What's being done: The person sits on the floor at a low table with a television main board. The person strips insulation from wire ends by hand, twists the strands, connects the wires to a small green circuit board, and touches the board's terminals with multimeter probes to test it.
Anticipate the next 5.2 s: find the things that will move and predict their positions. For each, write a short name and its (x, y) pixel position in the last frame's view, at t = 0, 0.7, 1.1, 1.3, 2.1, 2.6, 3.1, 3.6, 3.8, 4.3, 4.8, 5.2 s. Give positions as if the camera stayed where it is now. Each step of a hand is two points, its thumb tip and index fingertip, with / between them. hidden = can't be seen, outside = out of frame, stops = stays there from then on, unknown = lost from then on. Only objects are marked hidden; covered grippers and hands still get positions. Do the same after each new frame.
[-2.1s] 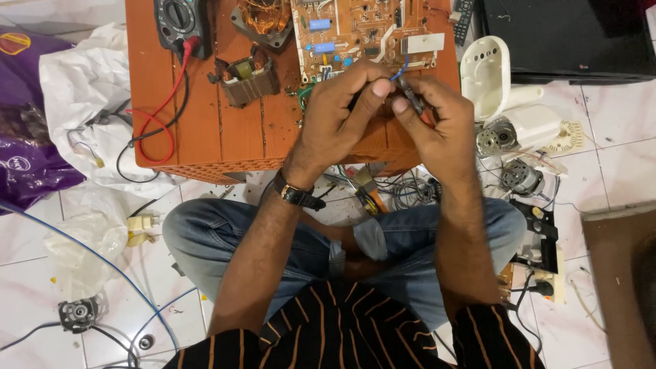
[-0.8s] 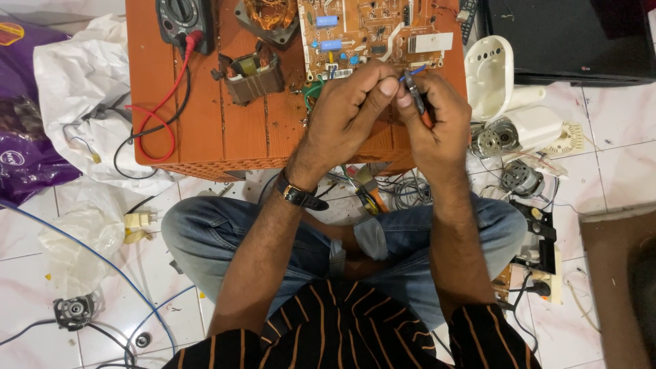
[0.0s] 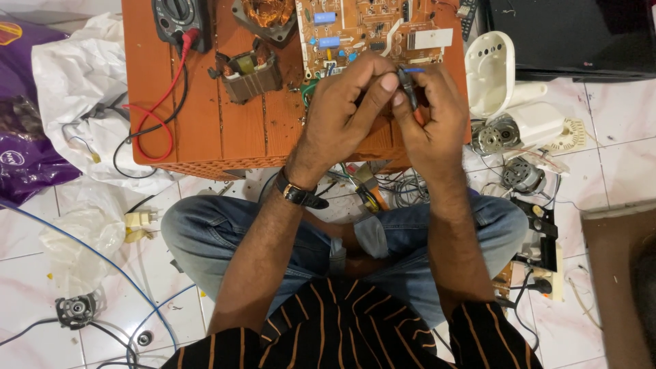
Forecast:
orange-handled cutting pliers: (412, 97) (410, 99) (414, 96) (415, 99) (414, 100) (416, 84) (416, 84) (409, 75) (409, 73) (409, 65) (494, 39) (538, 148)
blue wire: (409, 71) (407, 74) (410, 70) (408, 73) (409, 72) (402, 67) (398, 65) (396, 63) (397, 64) (400, 61) (378, 71) (360, 79)
left hand: (392, 82)/(395, 87) (392, 85)/(396, 95) (395, 87)/(397, 96) (400, 93)/(392, 98) (397, 88)/(397, 92) (397, 82)/(402, 85) (392, 78)/(397, 89) (391, 76)/(394, 86) (392, 77)/(396, 84) (395, 76)/(400, 86) (378, 65)/(386, 69) (382, 78)/(382, 81)
right hand: (392, 91)/(400, 78) (387, 90)/(395, 76) (392, 93)/(397, 78) (399, 101)/(397, 82) (403, 98)/(401, 88) (400, 90)/(396, 73) (395, 89)/(401, 74) (405, 88)/(399, 69) (408, 83)/(398, 70) (407, 75)/(402, 69) (515, 30)/(500, 26) (531, 147)/(548, 118)

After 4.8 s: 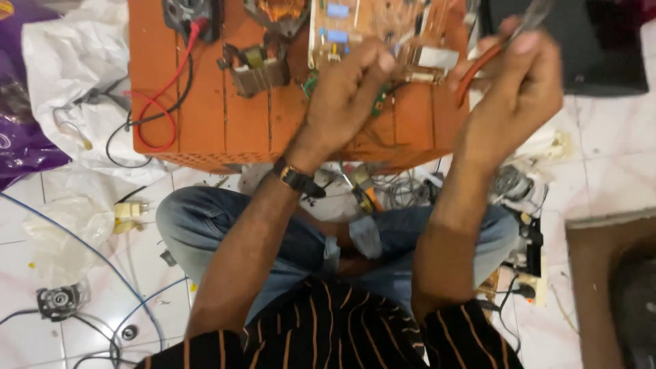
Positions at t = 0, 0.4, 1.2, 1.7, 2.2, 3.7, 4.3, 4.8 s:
orange-handled cutting pliers: (504, 46) (542, 157) hidden hidden (448, 118) (432, 101) (427, 103) (421, 108)
blue wire: (388, 70) (370, 77) (392, 126) (371, 88) (348, 86) (354, 102) (363, 109) (366, 105)
thin brown wire: hidden (403, 118) (403, 118) (401, 61) (393, 71) (396, 83) stops
left hand: (388, 65)/(395, 69) (393, 78)/(391, 81) (395, 130)/(400, 122) (393, 86)/(398, 81) (381, 89)/(381, 92) (387, 96)/(383, 101) (393, 104)/(390, 89) (394, 104)/(388, 101)
right hand: (526, 39)/(511, 34) (535, 156)/(553, 128) outside (553, 318)/(509, 328) (427, 117)/(431, 99) (405, 100)/(409, 87) (402, 99)/(412, 95) (388, 106)/(403, 99)

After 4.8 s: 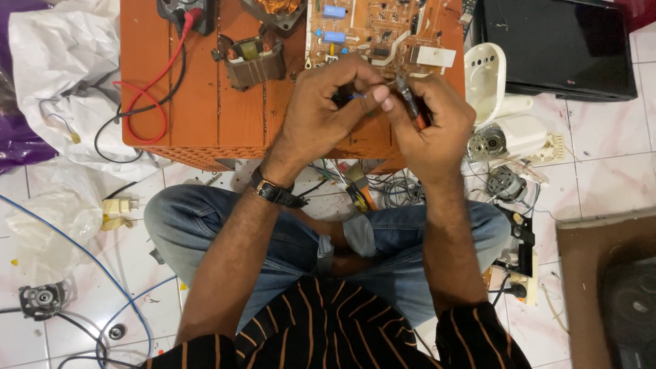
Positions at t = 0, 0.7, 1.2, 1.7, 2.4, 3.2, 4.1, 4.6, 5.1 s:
orange-handled cutting pliers: (411, 101) (404, 100) (406, 101) (406, 100) (399, 101) (397, 102) (398, 93) (393, 79) (516, 40)
blue wire: (358, 96) (348, 93) (353, 100) (345, 93) (343, 100) (341, 107) (349, 86) (343, 80) (349, 89)
thin brown wire: (388, 82) (384, 79) (386, 83) (385, 78) (379, 79) (380, 78) (377, 73) (371, 63) (388, 91)
left hand: (386, 96)/(379, 94) (380, 93)/(370, 100) (379, 94)/(369, 102) (378, 90)/(372, 94) (373, 91)/(367, 102) (377, 93)/(369, 99) (372, 82)/(374, 90) (366, 78)/(373, 83) (365, 85)/(372, 70)
right hand: (379, 99)/(393, 94) (383, 95)/(392, 87) (385, 92)/(393, 88) (385, 93)/(394, 83) (382, 92)/(389, 87) (374, 93)/(385, 86) (375, 91)/(382, 78) (370, 78)/(390, 74) (510, 25)/(521, 29)

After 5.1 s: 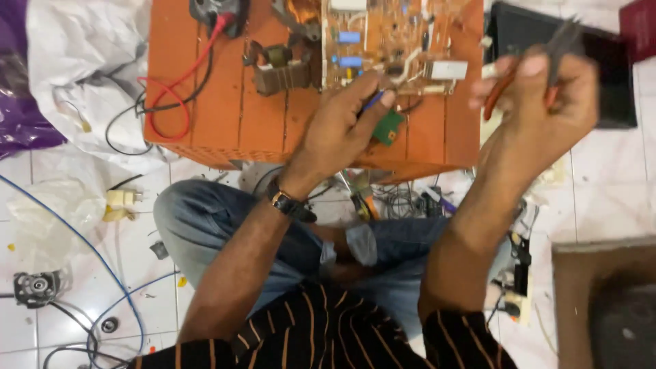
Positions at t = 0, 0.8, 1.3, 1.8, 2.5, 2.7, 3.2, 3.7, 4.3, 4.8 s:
orange-handled cutting pliers: (538, 70) (434, 124) (426, 143) stops
blue wire: (373, 100) (387, 116) (384, 123) (394, 119) (399, 122) (399, 122) (407, 129) stops
thin brown wire: (410, 106) (410, 110) (410, 113) hidden hidden hidden hidden hidden hidden (420, 133)
small green circuit board: (385, 126) (386, 143) (386, 143) (386, 143) (386, 143) (386, 143) (386, 143) (386, 143) hidden hidden
left hand: (389, 99)/(396, 84) (403, 114)/(408, 113) (392, 126)/(399, 120) (399, 125)/(400, 118) (405, 129)/(404, 123) (408, 130)/(406, 124) (408, 134)/(410, 128) stops
right hand: (533, 54)/(542, 59) (424, 120)/(440, 105) (427, 108)/(436, 114) (435, 114)/(443, 139) (437, 130)/(459, 106) (434, 127)/(438, 115) (442, 139)/(446, 155) (435, 133)/(451, 115) (469, 158)/(472, 171) (445, 128)/(437, 122)

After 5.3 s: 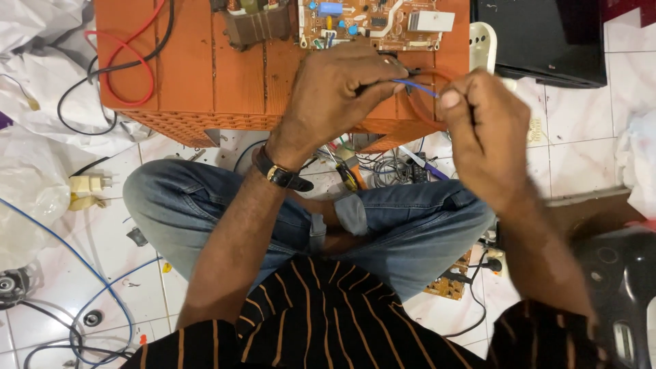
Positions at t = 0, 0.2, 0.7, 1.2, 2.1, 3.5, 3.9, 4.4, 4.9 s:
blue wire: (412, 85) (409, 93) (416, 83) (413, 89) (405, 76) (403, 94) (394, 95) stops
thin brown wire: (418, 83) (418, 86) (419, 84) (421, 83) (426, 82) (419, 82) (391, 94) (357, 108) (357, 108)
green wire: hidden hidden hidden hidden hidden hidden (331, 136) (323, 116) (320, 127)
left hand: (400, 90)/(404, 75) (397, 93)/(407, 75) (401, 88)/(405, 72) (398, 90)/(404, 73) (396, 83)/(396, 74) (397, 87)/(402, 73) (384, 67)/(394, 28) (314, 81)/(319, 66) (326, 71)/(320, 70)
right hand: (450, 94)/(450, 111) (440, 111)/(438, 132) (476, 114)/(496, 102) (444, 105)/(439, 120) (441, 99)/(460, 82) (424, 123)/(421, 140) (401, 173)/(385, 184) (363, 180)/(358, 184) (354, 180)/(348, 186)

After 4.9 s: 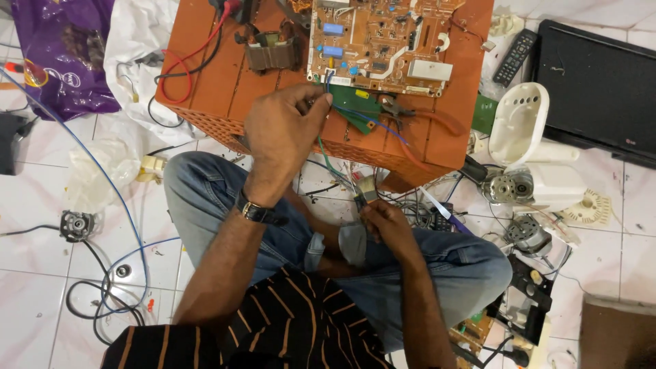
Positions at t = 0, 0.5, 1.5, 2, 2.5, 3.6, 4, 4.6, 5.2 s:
orange-handled cutting pliers: (412, 123) (412, 123) (412, 123) (412, 123) (412, 123) (412, 123) (412, 123) (425, 132) (449, 177)
green wire: (321, 146) (312, 147) (314, 148) (324, 154) (348, 122) (358, 127) (359, 129) (309, 101) (355, 116)
black and yellow handled tool: (360, 202) (360, 199) (361, 200) (366, 206) (366, 212) (365, 211) (340, 207) stops
left hand: (327, 100)/(324, 99) (318, 103)/(317, 104) (317, 105)/(322, 105) (317, 143)/(321, 137) (326, 117)/(318, 112) (332, 119)/(325, 111) (334, 125)/(326, 120) (306, 102)/(304, 86) (327, 116)/(326, 101)
right hand: (368, 210)/(362, 215) (366, 210)/(363, 218) (357, 217)/(359, 217) (368, 216)/(380, 217) (378, 203)/(391, 214) (357, 223)/(379, 232) (357, 239)/(356, 223) (422, 176)/(440, 120) (482, 202)/(444, 159)

